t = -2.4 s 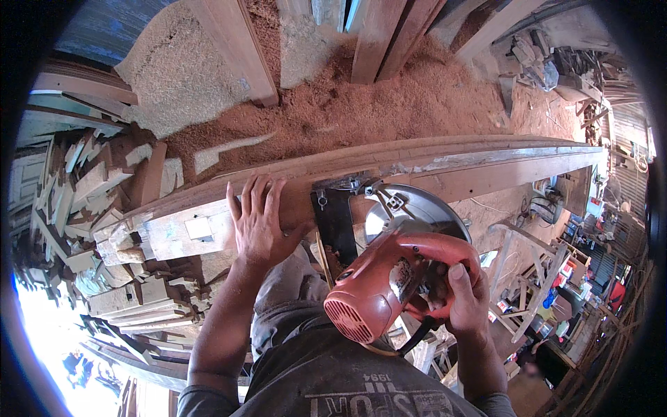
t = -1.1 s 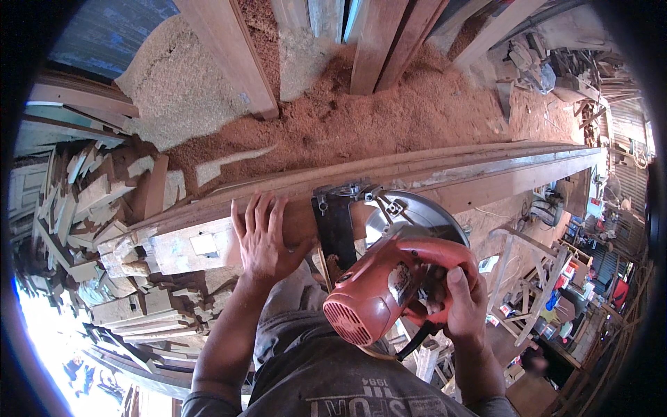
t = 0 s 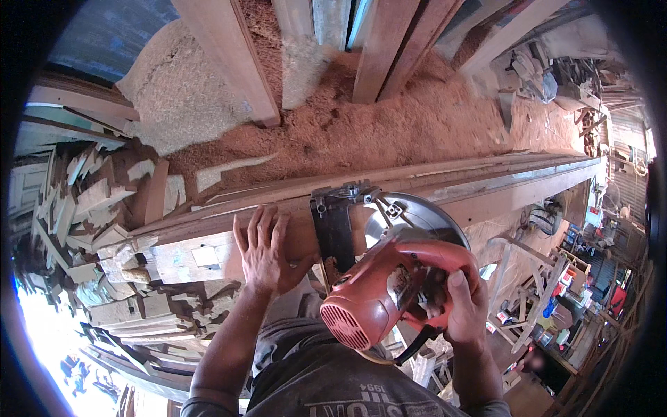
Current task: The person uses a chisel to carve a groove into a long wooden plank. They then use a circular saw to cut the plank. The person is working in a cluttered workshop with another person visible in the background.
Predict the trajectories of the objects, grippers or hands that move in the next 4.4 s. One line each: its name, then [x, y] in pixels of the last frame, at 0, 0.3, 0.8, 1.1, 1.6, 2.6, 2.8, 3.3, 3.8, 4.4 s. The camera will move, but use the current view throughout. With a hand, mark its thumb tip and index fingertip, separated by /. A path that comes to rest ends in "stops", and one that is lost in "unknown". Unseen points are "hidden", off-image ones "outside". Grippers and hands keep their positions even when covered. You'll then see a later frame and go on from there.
red circular saw: [392, 273] [391, 269] [390, 259] [391, 255] [388, 243] [437, 266] [433, 318] [335, 366] [182, 351] [186, 324]
left hand: [314, 257]/[285, 213] [313, 258]/[285, 213] [313, 259]/[285, 214] [313, 260]/[284, 216] [313, 261]/[285, 218] [305, 241]/[283, 209] [305, 232]/[285, 201] [258, 235]/[255, 211] [162, 294]/[165, 289] [174, 284]/[177, 278]
right hand: [457, 266]/[433, 254] [460, 267]/[432, 249] [461, 256]/[433, 243] [465, 250]/[432, 239] [470, 233]/[432, 219] [505, 271]/[482, 259] [472, 336]/[461, 323] [369, 393]/[370, 374] [195, 374]/[204, 357] [172, 345]/[181, 326]

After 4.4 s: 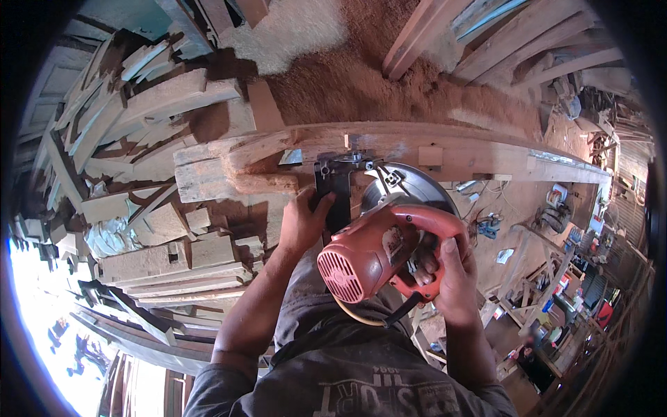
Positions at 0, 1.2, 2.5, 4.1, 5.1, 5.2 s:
red circular saw: [388, 236] [386, 236] [388, 229] [387, 213] [385, 196] [386, 195]
left hand: [331, 197]/[322, 194] [331, 191]/[324, 197] [330, 197]/[320, 207] [328, 184]/[318, 196] [329, 171]/[317, 184] [330, 170]/[318, 183]
right hand: [450, 237]/[427, 223] [448, 232]/[428, 226] [450, 225]/[431, 225] [449, 209]/[434, 203] [459, 183]/[427, 177] [458, 181]/[428, 177]

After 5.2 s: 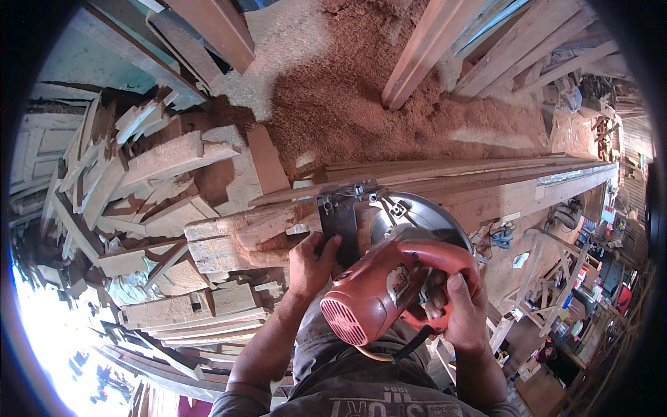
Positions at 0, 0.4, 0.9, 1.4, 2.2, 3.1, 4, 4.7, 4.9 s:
red circular saw: [392, 271] [391, 267] [394, 261] [387, 242] [449, 305] [524, 312] [487, 354] [447, 372] [438, 378]
long wooden plank with paint marks: [463, 196] [463, 196] [463, 196] [463, 196] [463, 196] [463, 196] [519, 165] [533, 192] [531, 222]
left hand: [337, 239]/[327, 250] [336, 234]/[327, 246] [335, 228]/[328, 236] [328, 221]/[321, 227] [397, 263]/[386, 259] [435, 246]/[454, 206] [406, 203]/[410, 146] [470, 227]/[453, 202] [478, 265]/[461, 252]
right hand: [458, 274]/[431, 257] [458, 268]/[431, 252] [460, 259]/[432, 242] [452, 238]/[428, 228] [513, 342]/[495, 324] [528, 321]/[522, 311] [493, 360]/[486, 352] [451, 383]/[440, 377] [441, 388]/[430, 387]

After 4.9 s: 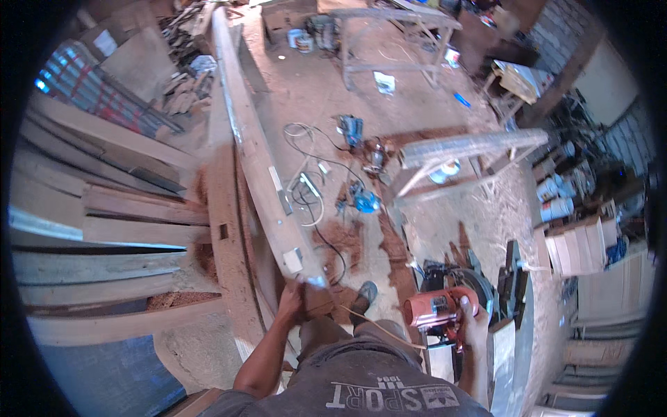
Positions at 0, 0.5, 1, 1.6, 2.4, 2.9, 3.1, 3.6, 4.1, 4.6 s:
red circular saw: [444, 304] [472, 334] [476, 329] [436, 194] [366, 128] stops
long wooden plank with paint marks: [265, 188] [351, 137] [360, 120] [350, 106] stops
left hand: [299, 279]/[303, 279] [438, 220]/[435, 225] [453, 197]/[445, 203] [357, 134]/[359, 140] [347, 114]/[354, 95] stops
right hand: [463, 298]/[458, 310] [491, 332]/[480, 343] [489, 333]/[482, 336] [452, 205]/[450, 215] [401, 130]/[384, 145] [399, 123]/[387, 143] stops

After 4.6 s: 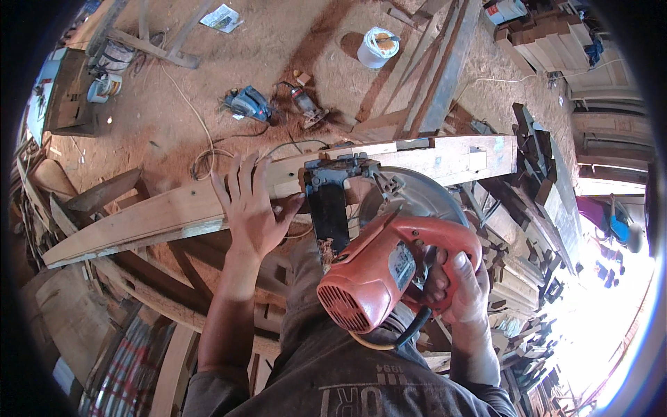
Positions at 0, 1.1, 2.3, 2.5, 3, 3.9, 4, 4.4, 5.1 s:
red circular saw: [386, 254] [386, 239] [386, 219] [384, 212] [384, 204] [382, 181] [377, 176] [379, 118] [507, 276]
left hand: [296, 197]/[268, 159] [295, 200]/[266, 160] [297, 203]/[268, 162] [298, 201]/[267, 160] [299, 201]/[267, 161] [297, 205]/[268, 163] [295, 204]/[267, 162] [297, 197]/[267, 158] [351, 225]/[344, 224]
right hand: [460, 254]/[441, 255] [463, 239]/[440, 240] [468, 211]/[444, 219] [470, 209]/[444, 215] [472, 199]/[443, 206] [480, 169]/[437, 176] [477, 156]/[435, 171] [473, 87]/[433, 112] [541, 293]/[529, 284]

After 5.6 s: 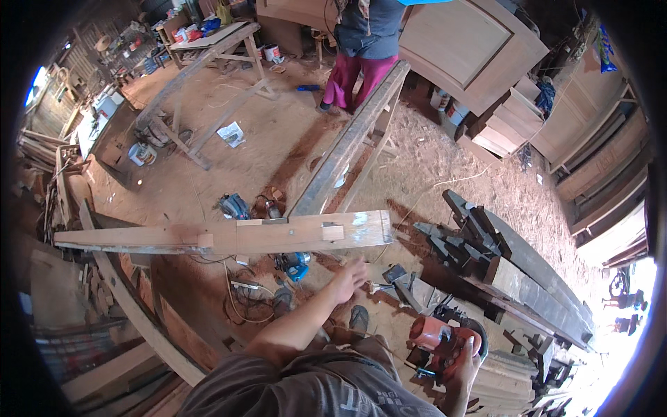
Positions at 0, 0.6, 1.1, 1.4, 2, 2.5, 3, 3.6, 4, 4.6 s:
red circular saw: [444, 338] [451, 329] [436, 326] [436, 329] [412, 352] [385, 364] [376, 347] [367, 348] [362, 375] [320, 372]
long wooden plank with paint marks: [231, 238] [229, 234] [217, 289] [208, 304] [207, 353] [210, 348] [210, 351] [223, 380] [233, 394] [208, 382]
left hand: [359, 258]/[363, 262] [355, 232]/[358, 225] [355, 312]/[361, 303] [348, 342]/[350, 332] [329, 401]/[329, 390] [328, 398]/[319, 389] [342, 386]/[305, 406] outside outside [255, 410]/outside
right hand: [473, 338]/[462, 338] [466, 320]/[458, 326] [443, 316]/[442, 322] [444, 320]/[442, 320] [414, 343]/[416, 338] [382, 355]/[387, 350] [369, 343]/[370, 336] [360, 344]/[358, 333] [359, 369]/[358, 358] [311, 370]/[315, 361]

